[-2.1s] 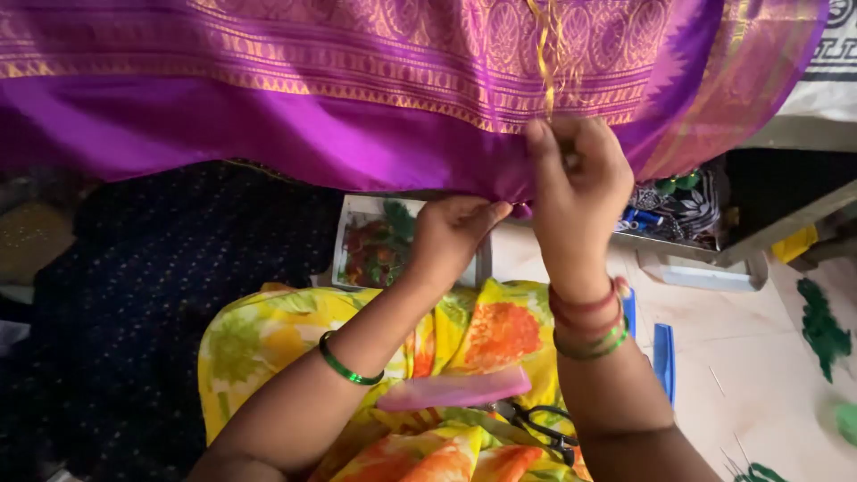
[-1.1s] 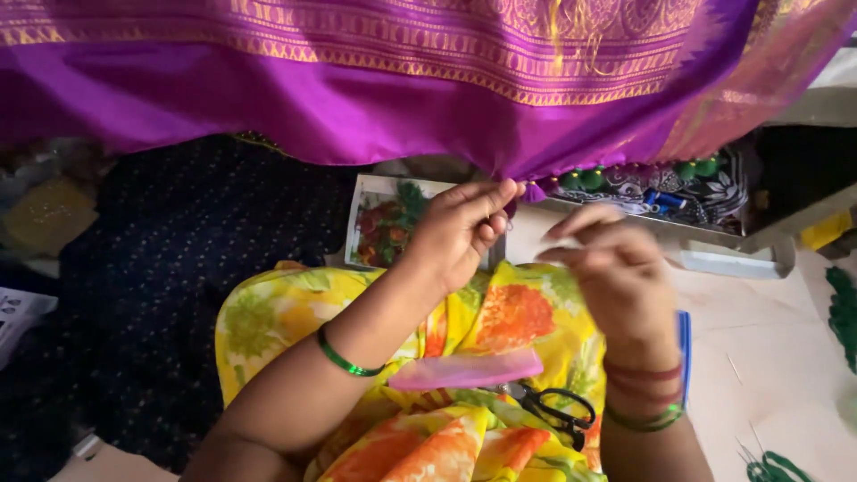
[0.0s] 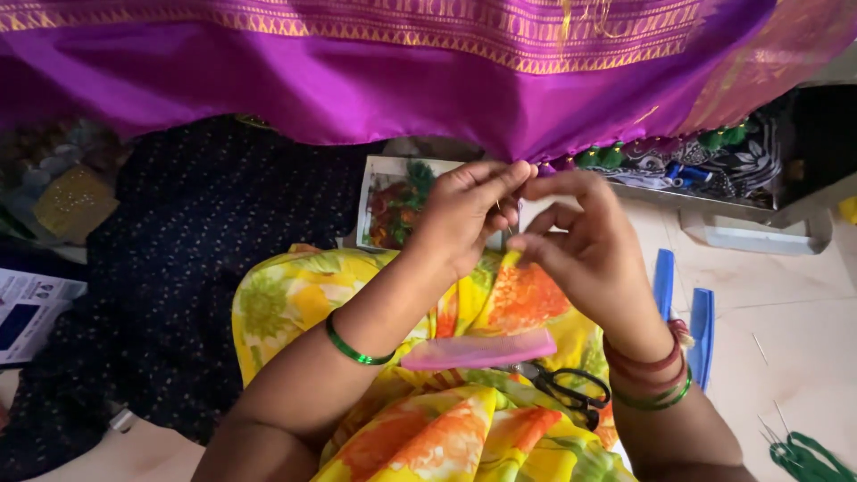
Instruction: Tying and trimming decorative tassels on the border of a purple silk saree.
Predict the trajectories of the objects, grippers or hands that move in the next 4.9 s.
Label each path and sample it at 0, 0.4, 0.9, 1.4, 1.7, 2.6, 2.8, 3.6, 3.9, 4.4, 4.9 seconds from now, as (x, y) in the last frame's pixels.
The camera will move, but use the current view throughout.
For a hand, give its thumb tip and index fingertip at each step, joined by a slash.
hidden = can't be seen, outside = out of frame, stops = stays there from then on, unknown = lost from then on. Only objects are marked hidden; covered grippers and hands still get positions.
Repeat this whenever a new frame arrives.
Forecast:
purple silk thread bundle: (512, 214) (480, 230) (495, 223) (496, 230) (497, 235) (506, 185) (494, 236) (505, 221) (504, 222) (502, 225) (507, 217)
left hand: (518, 169)/(523, 179) (523, 171)/(524, 181) (524, 186)/(525, 193) (521, 183)/(518, 172) (518, 187)/(523, 184) (523, 190)/(522, 188) (518, 198)/(520, 190) (529, 186)/(527, 181) (532, 190)/(519, 184) (524, 187)/(509, 182) (521, 182)/(528, 187)
right hand: (513, 247)/(520, 188) (554, 230)/(551, 219) (524, 192)/(504, 174) (532, 151)/(533, 146) (531, 199)/(530, 169) (543, 166)/(543, 156) (563, 191)/(562, 173) (554, 171)/(557, 162) (547, 177)/(542, 180) (545, 182)/(541, 187) (542, 185)/(538, 190)

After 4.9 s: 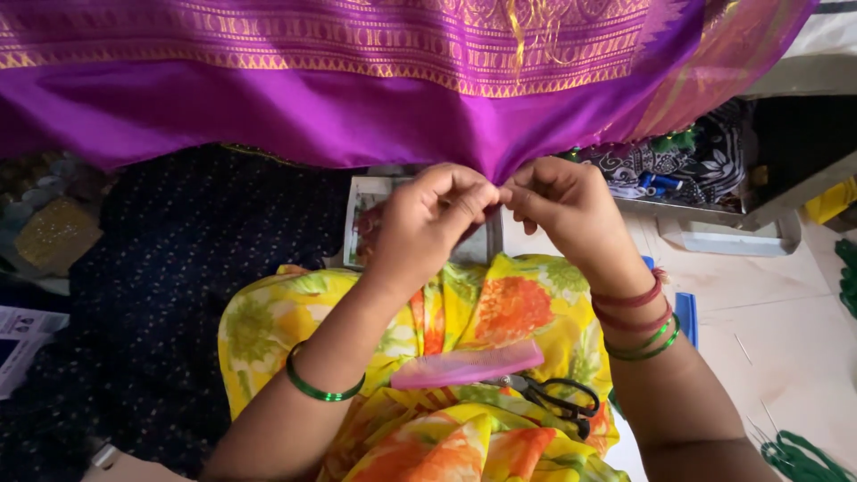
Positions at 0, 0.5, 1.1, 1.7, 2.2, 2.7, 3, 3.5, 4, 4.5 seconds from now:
purple silk thread bundle: (474, 225) hidden hidden hidden (488, 234) (501, 206) (493, 207) (496, 210) (475, 235) (475, 243)
left hand: (485, 192)/(493, 196) (498, 209)/(487, 207) (503, 205)/(502, 200) (496, 207)/(494, 209) (499, 212)/(494, 211) (511, 224)/(504, 215) (506, 224)/(495, 218) (490, 212)/(484, 206) (490, 196)/(483, 204) (487, 203)/(487, 202)
right hand: (507, 193)/(503, 199) (506, 195)/(512, 192) (532, 193)/(524, 182) (520, 202)/(521, 188) (533, 200)/(530, 191) (519, 181)/(522, 166) (519, 211)/(519, 207) (529, 202)/(524, 192) (538, 205)/(525, 194) (511, 202)/(505, 176)

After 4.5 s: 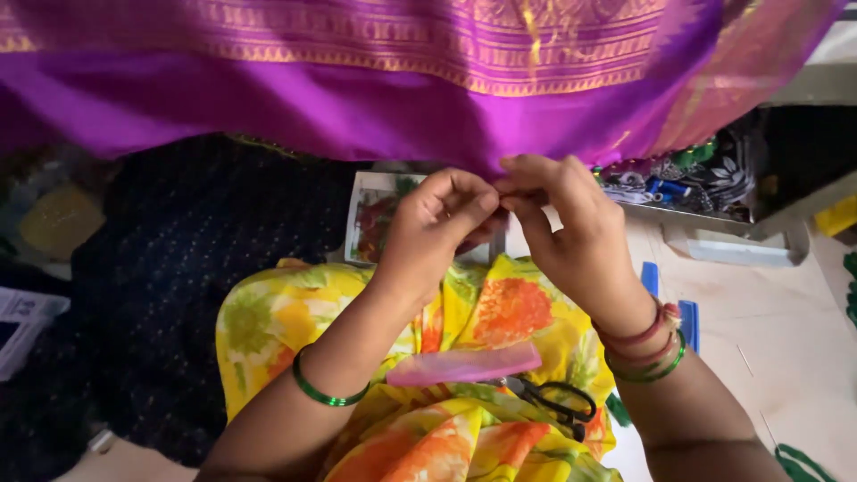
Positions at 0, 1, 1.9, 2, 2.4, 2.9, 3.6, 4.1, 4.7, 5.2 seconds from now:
black-handled scissors: (533, 392) (533, 392) (533, 392) (533, 392) (533, 392) (533, 392) (533, 392) (533, 392) (602, 398) (596, 277)
purple silk thread bundle: (477, 238) (494, 226) (486, 223) (487, 223) (490, 215) (490, 228) (487, 233) (487, 233) (482, 219) (479, 207)
gold thread piece: (512, 196) (519, 198) (503, 193) (505, 192) (504, 191) (506, 196) (495, 198) (497, 175) (498, 150) (486, 162)
left hand: (491, 198)/(490, 197) (501, 200)/(490, 196) (487, 191)/(486, 184) (486, 192)/(485, 185) (485, 188)/(479, 187) (487, 194)/(480, 193) (477, 193)/(466, 195) (490, 194)/(483, 192) (498, 170)/(492, 172) (471, 170)/(468, 170)
right hand: (514, 197)/(509, 170) (550, 197)/(555, 196) (518, 206)/(548, 161) (521, 203)/(555, 164) (578, 205)/(618, 185) (524, 207)/(525, 184) (530, 216)/(535, 213) (542, 368)/(535, 358) (624, 417)/(613, 410) (625, 332)/(626, 324)

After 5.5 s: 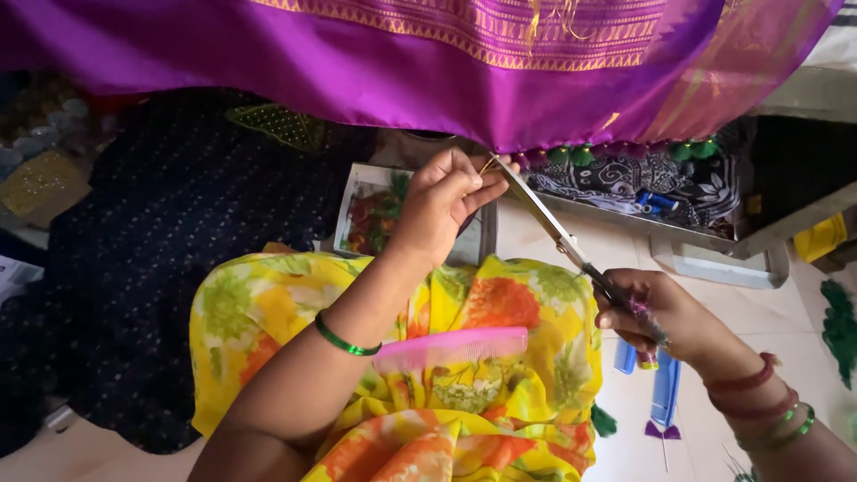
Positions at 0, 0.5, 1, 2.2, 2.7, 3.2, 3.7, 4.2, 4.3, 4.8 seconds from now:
black-handled scissors: (584, 265) (651, 238) (608, 206) (514, 373) stops
purple silk thread bundle: (474, 209) (482, 190) (481, 214) (383, 338) (393, 264) (478, 254) (592, 240) (611, 240) (557, 240) (507, 227)
left hand: (473, 177)/(468, 178) (498, 158)/(502, 157) (491, 175)/(502, 180) (358, 403)/(367, 412) (303, 298)/(321, 304) (467, 237)/(456, 224) (495, 284)/(462, 281) (523, 165)/(524, 168) (517, 174)/(518, 167) (485, 199)/(490, 193)
right hand: (598, 317)/(608, 319) (655, 301)/(677, 279) (614, 271)/(655, 233) (518, 296)/(502, 284) (489, 218)/(468, 202) (538, 206)/(539, 202) (782, 182)/(733, 178) (626, 220)/(621, 202) (561, 235)/(558, 224) (515, 207)/(507, 206)

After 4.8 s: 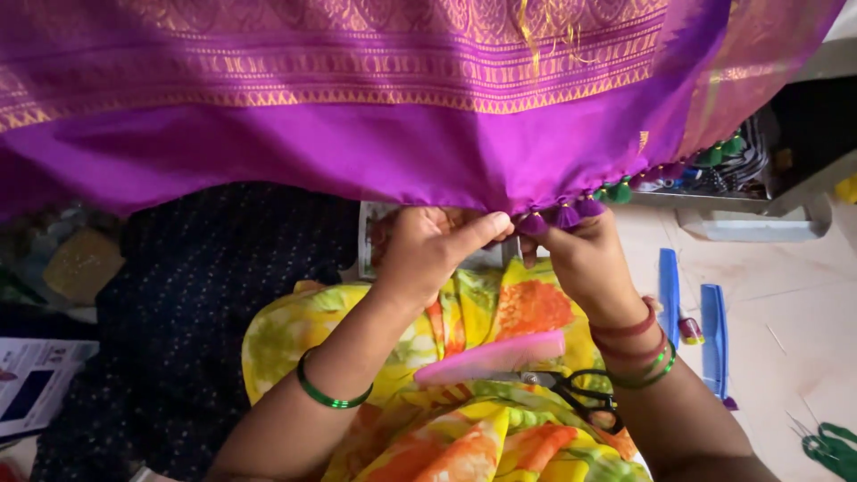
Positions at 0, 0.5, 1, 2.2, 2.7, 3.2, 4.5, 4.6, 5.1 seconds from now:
pink comb: (489, 357) (489, 357) (489, 357) (489, 357) (489, 357) (489, 357) (461, 366) (466, 366) (567, 249)
purple silk thread bundle: (525, 246) (497, 257) (484, 266) (533, 162) (585, 105) (585, 311) (462, 218) (463, 217) (477, 222)
left hand: (498, 222)/(501, 214) (490, 228)/(495, 221) (487, 219)/(496, 253) (501, 186)/(527, 192) (488, 181)/(509, 188) (489, 222)/(499, 201) (489, 175)/(488, 175) (490, 173)/(490, 174) (493, 184)/(501, 195)
right hand: (528, 221)/(520, 222) (525, 230)/(516, 230) (499, 242)/(492, 229) (613, 87)/(634, 86) unknown

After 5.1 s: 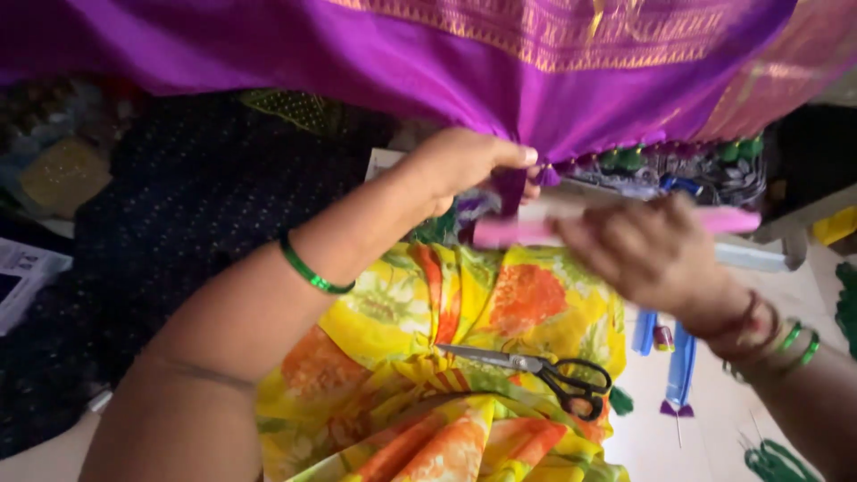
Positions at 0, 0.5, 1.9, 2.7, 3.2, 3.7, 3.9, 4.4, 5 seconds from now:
pink comb: (616, 225) (624, 181) (481, 336) (489, 345) stops
purple silk thread bundle: (510, 191) (501, 208) (504, 212) (513, 204) (535, 216) (547, 230) (513, 231) (513, 190) (510, 206)
left hand: (535, 154)/(538, 168) (530, 157)/(536, 175) (518, 180)/(523, 193) (529, 154)/(524, 164) (536, 166)/(534, 175) (509, 188)/(535, 171) (518, 192)/(532, 182) (510, 185)/(519, 189) (514, 189)/(514, 187)
right hand: (592, 218)/(571, 193) (582, 209)/(575, 181) (501, 341)/(495, 310) (517, 214)/(492, 217) (540, 230)/(514, 242) (555, 209)/(533, 231) (516, 238)/(496, 255) (536, 160)/(523, 163) (537, 175)/(520, 168)

